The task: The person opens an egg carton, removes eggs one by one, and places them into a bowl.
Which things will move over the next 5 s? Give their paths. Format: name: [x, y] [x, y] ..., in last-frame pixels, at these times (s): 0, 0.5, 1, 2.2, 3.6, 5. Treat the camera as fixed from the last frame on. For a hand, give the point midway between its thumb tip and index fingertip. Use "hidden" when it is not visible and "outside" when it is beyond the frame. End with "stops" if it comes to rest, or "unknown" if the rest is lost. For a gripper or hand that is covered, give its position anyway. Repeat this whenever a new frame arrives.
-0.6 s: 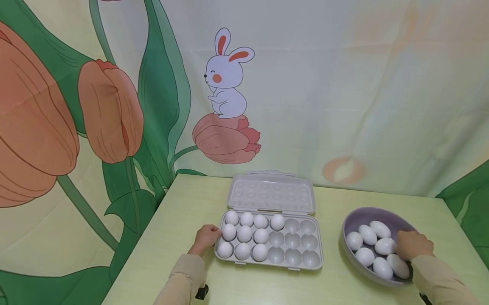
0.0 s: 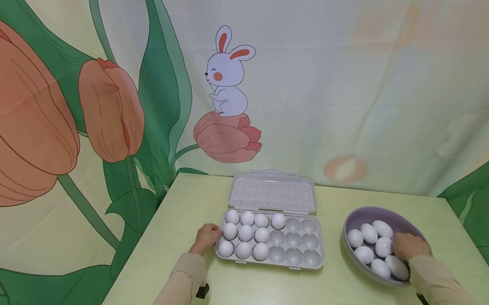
white egg: [278, 221] [278, 221] [278, 221] [277, 221] [323, 197] [395, 229]

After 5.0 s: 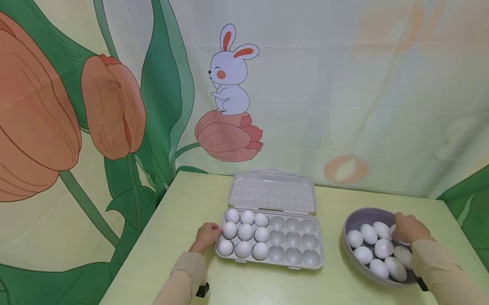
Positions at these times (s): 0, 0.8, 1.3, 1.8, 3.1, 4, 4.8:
white egg: [394, 230] hidden hidden hidden hidden [389, 238] [397, 241]
right hand: [375, 220] [377, 223] [375, 223] [375, 224] [372, 223] [369, 226] [276, 221]

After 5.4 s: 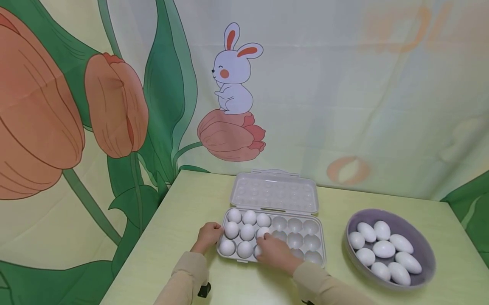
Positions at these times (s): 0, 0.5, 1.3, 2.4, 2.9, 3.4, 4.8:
white egg: [258, 252] [258, 251] [299, 227] [377, 238] [377, 241] [374, 240] [372, 241]
right hand: [253, 240] [252, 240] [286, 217] [355, 227] [355, 229] [355, 229] [350, 229]

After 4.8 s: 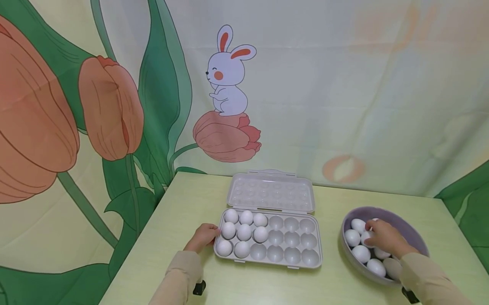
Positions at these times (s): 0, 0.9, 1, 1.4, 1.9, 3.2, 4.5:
white egg: [261, 234] [261, 234] [261, 234] [261, 234] [261, 234] [321, 219] [390, 252]
right hand: [346, 227] [344, 225] [340, 218] [290, 212] [256, 224] [305, 210] [367, 239]

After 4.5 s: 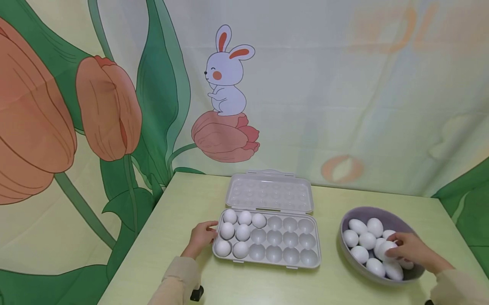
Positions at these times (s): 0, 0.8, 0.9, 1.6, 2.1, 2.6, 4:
white egg: [388, 251] [377, 250] [377, 250] [375, 251] stops
right hand: [365, 238] [357, 238] [357, 238] [355, 240] [354, 240] [349, 231] [251, 212]

